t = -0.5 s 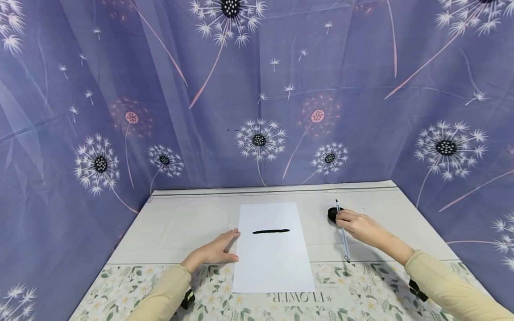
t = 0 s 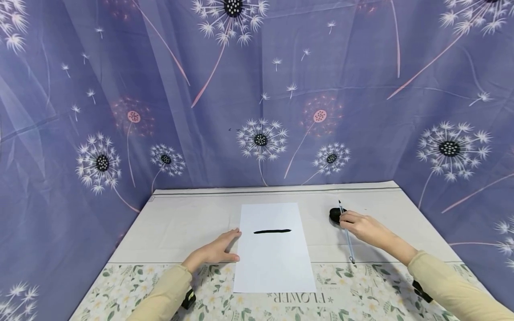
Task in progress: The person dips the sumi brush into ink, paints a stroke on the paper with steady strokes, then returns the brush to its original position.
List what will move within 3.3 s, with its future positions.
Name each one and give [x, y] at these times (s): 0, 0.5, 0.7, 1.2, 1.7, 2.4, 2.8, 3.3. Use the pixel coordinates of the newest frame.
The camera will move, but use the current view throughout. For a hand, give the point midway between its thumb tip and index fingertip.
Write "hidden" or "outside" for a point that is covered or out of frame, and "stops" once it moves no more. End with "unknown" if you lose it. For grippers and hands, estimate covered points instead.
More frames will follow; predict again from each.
light blue sumi brush: [347, 234] [350, 231] [354, 230] [358, 235] [361, 239] [364, 242] [365, 242] hidden
right hand: [346, 224] [350, 223] [352, 224] [357, 227] [362, 233] stops

